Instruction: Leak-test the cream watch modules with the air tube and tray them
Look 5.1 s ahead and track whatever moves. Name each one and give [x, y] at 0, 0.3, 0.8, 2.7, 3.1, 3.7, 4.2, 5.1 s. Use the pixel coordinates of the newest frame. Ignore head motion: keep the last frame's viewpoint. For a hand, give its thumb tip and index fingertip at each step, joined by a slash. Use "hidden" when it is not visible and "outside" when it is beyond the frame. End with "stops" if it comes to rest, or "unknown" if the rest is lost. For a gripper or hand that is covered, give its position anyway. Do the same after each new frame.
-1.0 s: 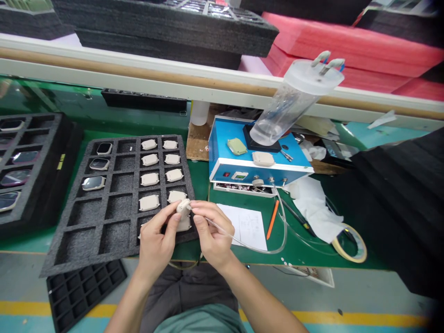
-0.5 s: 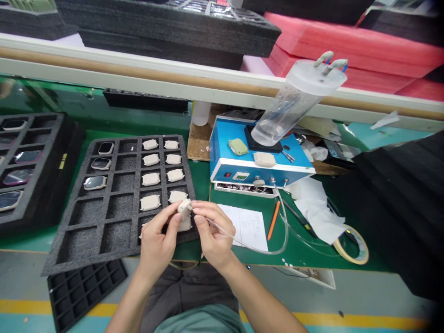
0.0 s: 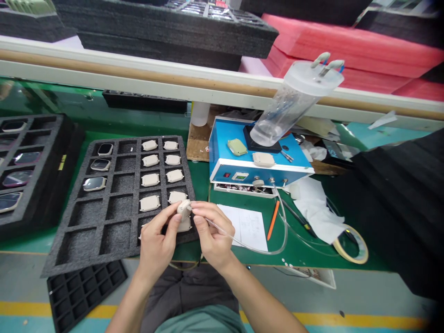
clear air tube: [257, 251] [257, 251] [257, 251] hidden [260, 234] [266, 255] [262, 253] [262, 253]
cream watch module: [184, 207] [184, 207] [184, 208] hidden hidden [117, 234] stops
cream watch module: [94, 183] [94, 183] [94, 183] hidden hidden [190, 212] stops

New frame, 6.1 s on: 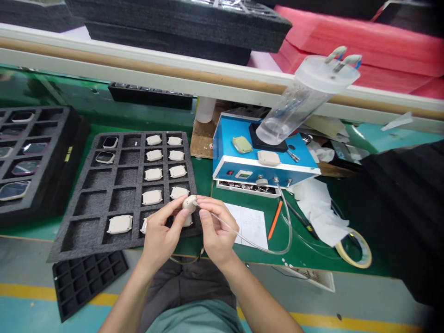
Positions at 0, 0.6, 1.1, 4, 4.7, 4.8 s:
cream watch module: [190, 203] [190, 204] [190, 204] [199, 213] [189, 204] [189, 204]
left hand: [188, 210]/[188, 196] [188, 210]/[188, 196] [187, 210]/[187, 197] [194, 226]/[195, 209] [187, 210]/[188, 198] [182, 209]/[185, 197]

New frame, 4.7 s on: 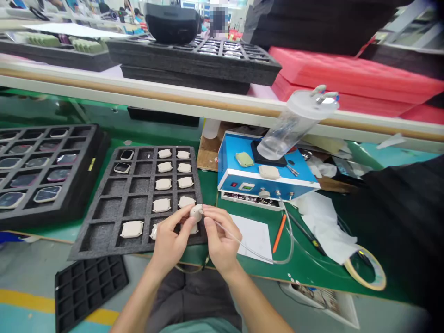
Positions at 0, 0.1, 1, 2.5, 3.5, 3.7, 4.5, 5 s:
cream watch module: [197, 212] [197, 212] [142, 206] stops
cream watch module: [121, 167] [121, 167] [125, 174] [195, 209] stops
left hand: [196, 216]/[197, 206] [191, 215]/[194, 205] [120, 175]/[126, 169] [199, 215]/[194, 207] [201, 218]/[196, 209] [201, 219]/[196, 209] [200, 218]/[195, 209] [198, 217]/[193, 208]
right hand: [209, 219]/[203, 216] [210, 221]/[204, 218] [206, 229]/[203, 227] [215, 221]/[212, 217] [215, 220]/[212, 216] [215, 220]/[211, 216] [213, 219]/[209, 214] [212, 216]/[208, 213]

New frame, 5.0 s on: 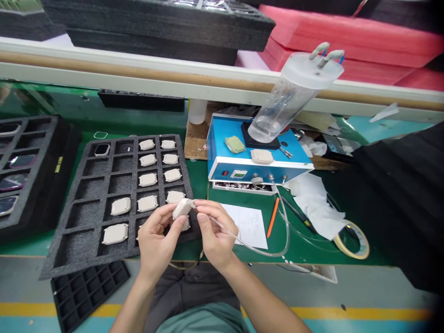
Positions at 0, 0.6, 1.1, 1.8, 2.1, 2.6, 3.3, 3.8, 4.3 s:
clear air tube: [259, 252] [260, 251] [248, 250] [218, 273] [230, 253] [230, 239] [212, 243] [223, 242] [211, 247]
cream watch module: [121, 206] [121, 206] [121, 206] [121, 206] [121, 206] [127, 213] [128, 213] [126, 204] [112, 210]
cream watch module: [182, 208] [182, 209] [168, 207] [122, 253] [68, 236] [108, 214] [91, 230] [105, 213] [116, 228]
left hand: [185, 216]/[180, 206] [185, 216]/[180, 207] [166, 212]/[163, 204] [123, 266]/[117, 255] [79, 244]/[74, 232] [121, 217]/[120, 213] [118, 224]/[117, 216] [117, 208]/[115, 205] [111, 220]/[125, 220]
right hand: [200, 214]/[195, 211] [200, 214]/[194, 212] [182, 213]/[185, 200] [135, 249]/[136, 253] [155, 208]/[158, 211] [161, 198]/[164, 203] [132, 219]/[131, 221] [157, 220]/[162, 222] [138, 236]/[136, 240]

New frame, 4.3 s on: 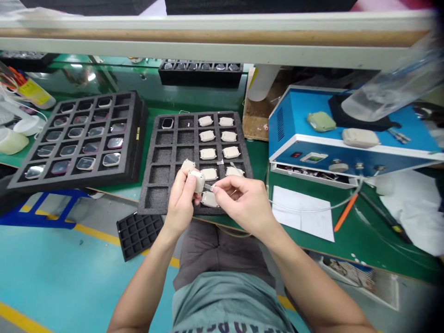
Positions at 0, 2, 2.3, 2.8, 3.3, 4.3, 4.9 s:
clear air tube: [298, 210] [280, 209] [285, 211] [296, 192] [298, 192] [293, 188] [293, 188]
cream watch module: [197, 181] [197, 186] [191, 184] [194, 175] [214, 168] [218, 170] [218, 170]
left hand: [198, 172]/[200, 177] [196, 179]/[202, 182] [202, 182]/[194, 178] [195, 175]/[193, 166] [215, 174]/[210, 164] [221, 178]/[214, 167] [221, 177]/[215, 167]
right hand: [215, 190]/[212, 194] [192, 188]/[211, 181] [289, 211]/[299, 209] [296, 190]/[292, 187] [246, 173]/[243, 171] stops

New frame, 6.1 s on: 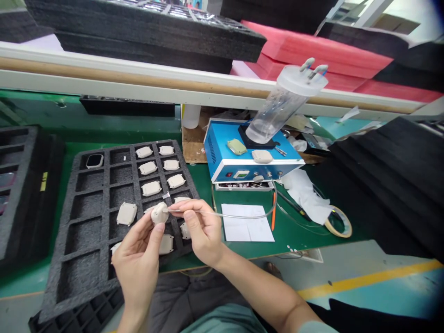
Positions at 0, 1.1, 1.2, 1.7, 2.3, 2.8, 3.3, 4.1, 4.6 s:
clear air tube: [239, 217] [241, 217] [242, 218] [235, 217] [224, 222] [222, 230] [245, 234] [245, 245] [237, 231]
cream watch module: [160, 213] [160, 213] [160, 213] [153, 211] [164, 202] [212, 204] [173, 227] [157, 231] [156, 226]
left hand: [163, 222]/[153, 210] [164, 222]/[152, 210] [164, 222]/[153, 210] [148, 218]/[140, 208] [155, 221]/[145, 206] [169, 229]/[167, 220] [169, 236]/[168, 224] [167, 239]/[160, 211] [155, 230]/[147, 206]
right hand: [186, 213]/[178, 212] [185, 212]/[178, 211] [185, 212]/[178, 211] [186, 208]/[175, 201] [157, 208]/[166, 197] [213, 205]/[211, 194] [174, 233]/[172, 215] [164, 244]/[155, 237] [282, 212]/[281, 215]

